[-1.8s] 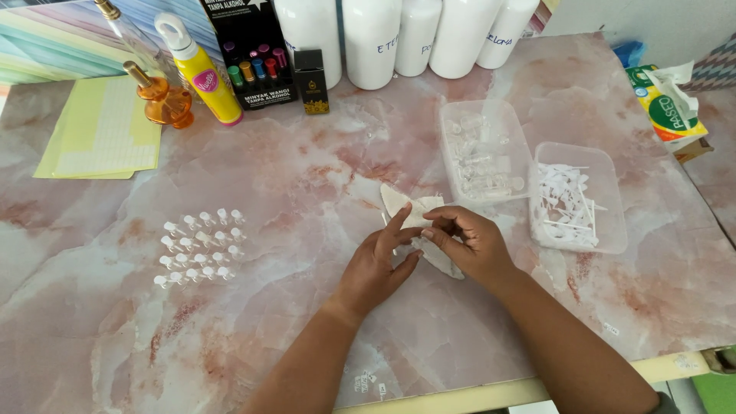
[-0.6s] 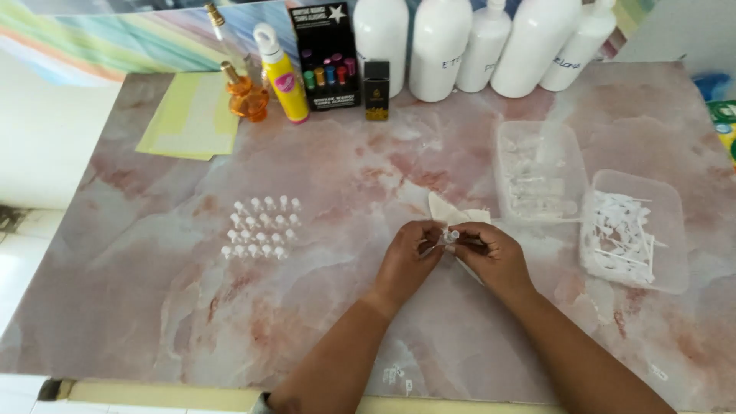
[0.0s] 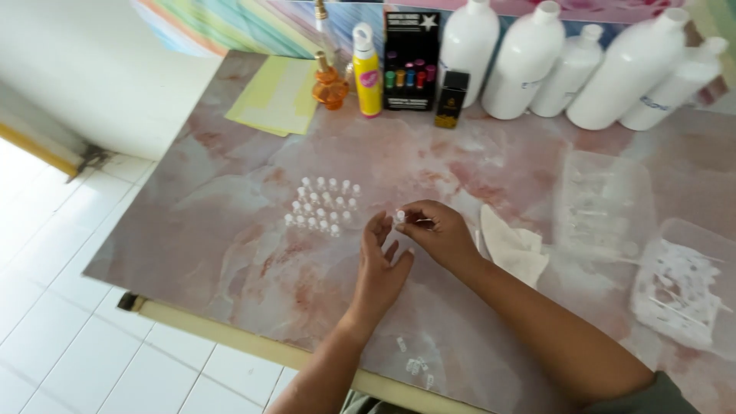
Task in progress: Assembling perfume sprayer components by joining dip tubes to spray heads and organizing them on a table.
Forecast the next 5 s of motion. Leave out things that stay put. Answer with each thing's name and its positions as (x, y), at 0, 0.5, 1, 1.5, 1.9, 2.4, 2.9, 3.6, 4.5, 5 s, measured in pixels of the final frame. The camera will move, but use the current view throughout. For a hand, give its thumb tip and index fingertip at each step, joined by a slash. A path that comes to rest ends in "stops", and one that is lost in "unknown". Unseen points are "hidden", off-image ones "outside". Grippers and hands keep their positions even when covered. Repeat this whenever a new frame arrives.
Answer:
small clear vial with white cap: (400, 217) (359, 242) (388, 199) (386, 194) (390, 191) stops
left hand: (411, 252)/(382, 216) (393, 283)/(360, 246) (416, 242)/(382, 203) (406, 232)/(378, 194) (412, 232)/(381, 192) (455, 253)/(426, 207) (531, 253)/(524, 220) (531, 254)/(523, 221) outside/(690, 248) outside/(688, 253)
right hand: (397, 226)/(401, 208) (366, 250)/(357, 238) (388, 209)/(388, 193) (391, 205)/(388, 183) (393, 205)/(394, 182) (437, 211)/(434, 184) (508, 246)/(505, 237) (505, 245)/(505, 239) (687, 291)/(684, 285) (659, 298)/(666, 276)

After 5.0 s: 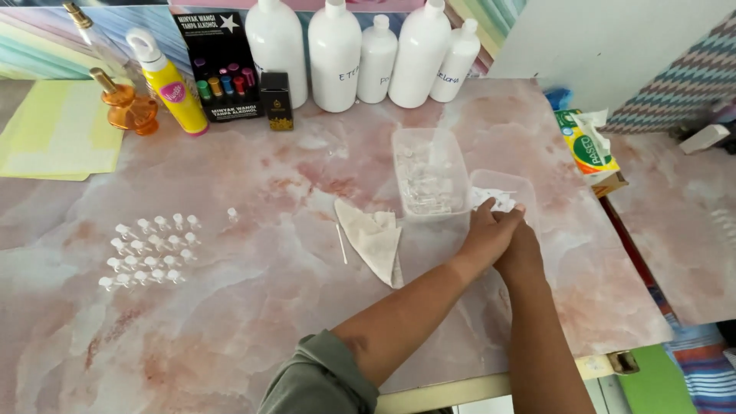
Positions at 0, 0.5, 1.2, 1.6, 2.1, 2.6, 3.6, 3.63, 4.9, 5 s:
small clear uncapped vial: hidden hidden hidden (362, 226) (337, 238) (329, 231) (325, 229) (325, 228) (338, 241) (342, 242)
thin white swab stick: (342, 243) (342, 243) (342, 243) (342, 243) (342, 243) (342, 243) (353, 224) (353, 223) (359, 239) (357, 239)
left hand: (528, 207)/(492, 199) (462, 159)/(439, 156) (452, 158)/(437, 152) (369, 243)/(354, 196) (342, 245)/(339, 220) (336, 232)/(330, 221) (326, 235)/(324, 219) (326, 235)/(324, 220) (337, 241)/(338, 229) (333, 239)/(341, 234)
right hand: (487, 239)/(487, 220) (456, 165)/(444, 155) (442, 161)/(436, 158) (365, 211)/(365, 211) (353, 240)/(353, 235) (351, 239)/(353, 231) (367, 219)/(362, 221) (367, 220)/(363, 221) (357, 237)/(356, 235) (360, 237)/(357, 234)

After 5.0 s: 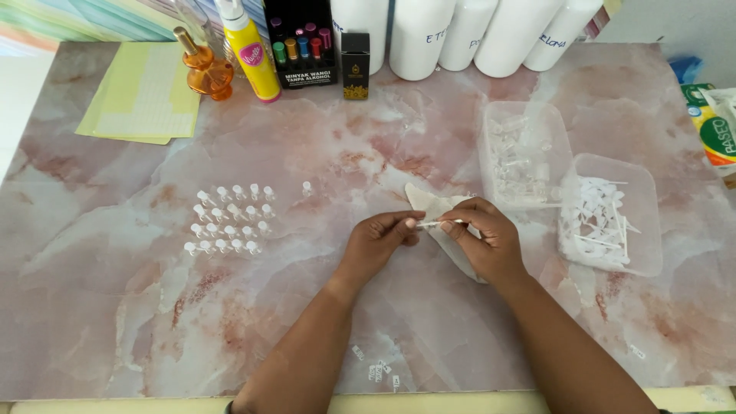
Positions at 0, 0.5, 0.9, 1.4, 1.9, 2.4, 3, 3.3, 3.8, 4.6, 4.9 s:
left hand: (412, 220)/(419, 215) (414, 225)/(416, 215) (417, 224)/(423, 217) (425, 238)/(418, 214) (425, 235)/(417, 214) (425, 236)/(420, 216) (431, 235)/(426, 219) (432, 239)/(424, 238) (433, 236)/(428, 244) stops
right hand: (444, 222)/(440, 217) (442, 221)/(439, 217) (441, 221)/(439, 217) (443, 218)/(439, 217) (450, 211)/(446, 216) (449, 215)/(446, 218) (451, 214)/(443, 220) (445, 218)/(438, 223) (459, 216)/(450, 220) (459, 219)/(452, 224) (452, 218)/(444, 228)

